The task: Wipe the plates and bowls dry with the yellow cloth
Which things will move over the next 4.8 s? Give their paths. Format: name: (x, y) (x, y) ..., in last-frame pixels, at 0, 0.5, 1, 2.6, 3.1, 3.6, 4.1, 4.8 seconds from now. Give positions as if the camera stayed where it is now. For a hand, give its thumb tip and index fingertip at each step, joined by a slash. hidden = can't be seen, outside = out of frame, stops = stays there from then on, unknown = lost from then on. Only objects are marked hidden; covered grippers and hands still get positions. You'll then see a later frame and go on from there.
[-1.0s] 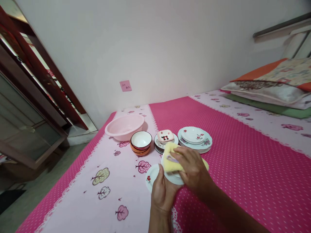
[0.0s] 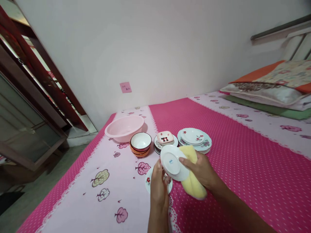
yellow cloth: (192, 173) (165, 176) (166, 182) (170, 160) (173, 159) (165, 179) (171, 158) (182, 157)
small white plate with red flowers: (174, 162) (163, 165) (164, 166) hidden (170, 169) (173, 167) (171, 168) (169, 170)
left hand: (160, 162)/(161, 156) (150, 163)/(162, 161) (152, 163)/(163, 160) unknown
right hand: (179, 157)/(179, 151) (168, 193)/(155, 177) (173, 174)/(163, 174) (171, 172)/(161, 166) (183, 168)/(172, 164) (177, 192)/(168, 193) (170, 169)/(162, 166) (186, 168)/(176, 168)

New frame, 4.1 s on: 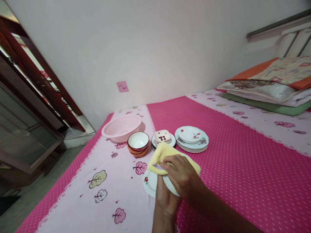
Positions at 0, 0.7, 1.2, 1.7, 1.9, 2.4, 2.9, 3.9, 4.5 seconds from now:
yellow cloth: (168, 157) (179, 156) (166, 172) (174, 154) (178, 151) (175, 167) (172, 191) (186, 187) (187, 187)
small white plate with red flowers: (169, 167) (166, 169) (166, 167) (175, 175) (172, 171) (160, 168) (159, 168) stops
right hand: (167, 168)/(159, 165) (183, 166)/(174, 167) (167, 182)/(161, 187) (172, 163)/(164, 161) (179, 161)/(171, 160) (177, 180)/(170, 182) (173, 180)/(169, 175) (170, 168)/(174, 174) (168, 173)/(172, 177)

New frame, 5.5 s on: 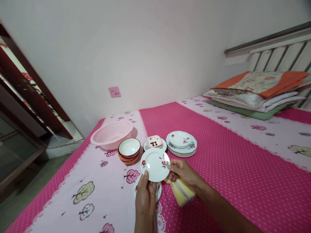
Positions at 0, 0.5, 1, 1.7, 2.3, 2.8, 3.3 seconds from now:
small white plate with red flowers: (155, 164) (162, 158) (184, 137) (183, 139) (180, 139) stops
left hand: (149, 170)/(147, 162) (147, 170)/(151, 162) (147, 171)/(152, 164) (148, 171)/(153, 166) (149, 171)/(154, 166) (149, 171)/(153, 166) (144, 174)/(148, 169)
right hand: (166, 164)/(168, 169) (172, 159)/(174, 163) (190, 138)/(189, 138) (189, 140)/(188, 141) (189, 142)/(190, 142) (186, 147)/(187, 150) (167, 171)/(170, 170)

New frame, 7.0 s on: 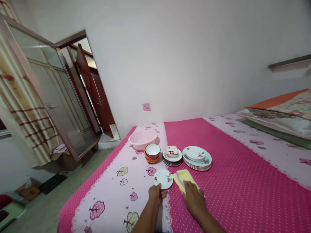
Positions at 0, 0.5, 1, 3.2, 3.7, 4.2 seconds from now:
yellow cloth: (185, 181) (195, 190) (196, 196) (193, 202) (184, 227) (182, 204)
small white plate with red flowers: (163, 179) (162, 197) (163, 206) (176, 219) (179, 211) outside
left hand: (160, 180)/(161, 182) (156, 196)/(157, 200) (159, 217)/(157, 201) (160, 205)/(178, 201) (164, 207)/(174, 211) (169, 216)/(178, 213)
right hand: (186, 193)/(182, 182) (203, 197)/(198, 192) (201, 204)/(195, 193) (189, 215)/(177, 209) outside (180, 216)/(170, 208)

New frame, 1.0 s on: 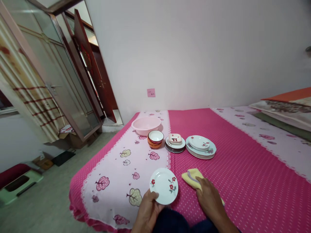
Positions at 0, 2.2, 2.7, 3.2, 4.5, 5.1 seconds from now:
yellow cloth: (195, 180) (195, 186) (185, 207) (186, 188) (178, 181) (178, 186)
small white plate with red flowers: (164, 186) (178, 200) (181, 193) (187, 219) (183, 207) (172, 181)
left hand: (159, 195)/(158, 182) (162, 186)/(181, 185) (166, 188)/(176, 192) (171, 196)/(180, 195) (167, 190)/(179, 189) (160, 172)/(175, 168)
right hand: (200, 187)/(194, 177) (190, 197)/(178, 191) (172, 219)/(169, 224) (182, 198)/(173, 190) (176, 191)/(166, 179) (182, 199)/(175, 180)

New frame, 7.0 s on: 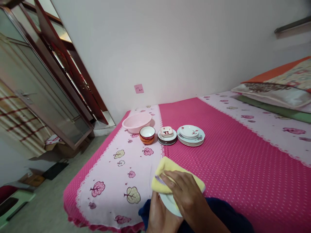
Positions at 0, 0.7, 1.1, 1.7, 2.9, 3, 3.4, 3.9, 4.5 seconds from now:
yellow cloth: (173, 174) (166, 184) (164, 185) (171, 186) (191, 178) (193, 175) (171, 187) (182, 167) (184, 191)
small white plate with red flowers: (176, 194) (164, 176) (160, 177) (157, 176) (171, 179) (171, 180) (175, 178) (172, 183) (164, 175)
left hand: (159, 181)/(168, 173) (151, 173)/(163, 170) (147, 174)/(159, 170) (154, 173)/(159, 168) (172, 186)/(167, 167) (173, 186)/(167, 168) (157, 183)/(158, 167) (175, 194)/(171, 169) (149, 168)/(169, 167)
right hand: (174, 185)/(160, 175) (170, 199)/(155, 187) (166, 196)/(152, 182) (179, 196)/(169, 175) (185, 169)/(183, 166) (190, 167)/(190, 164) (176, 206)/(163, 191) (193, 178)/(182, 166) (192, 205)/(177, 194)

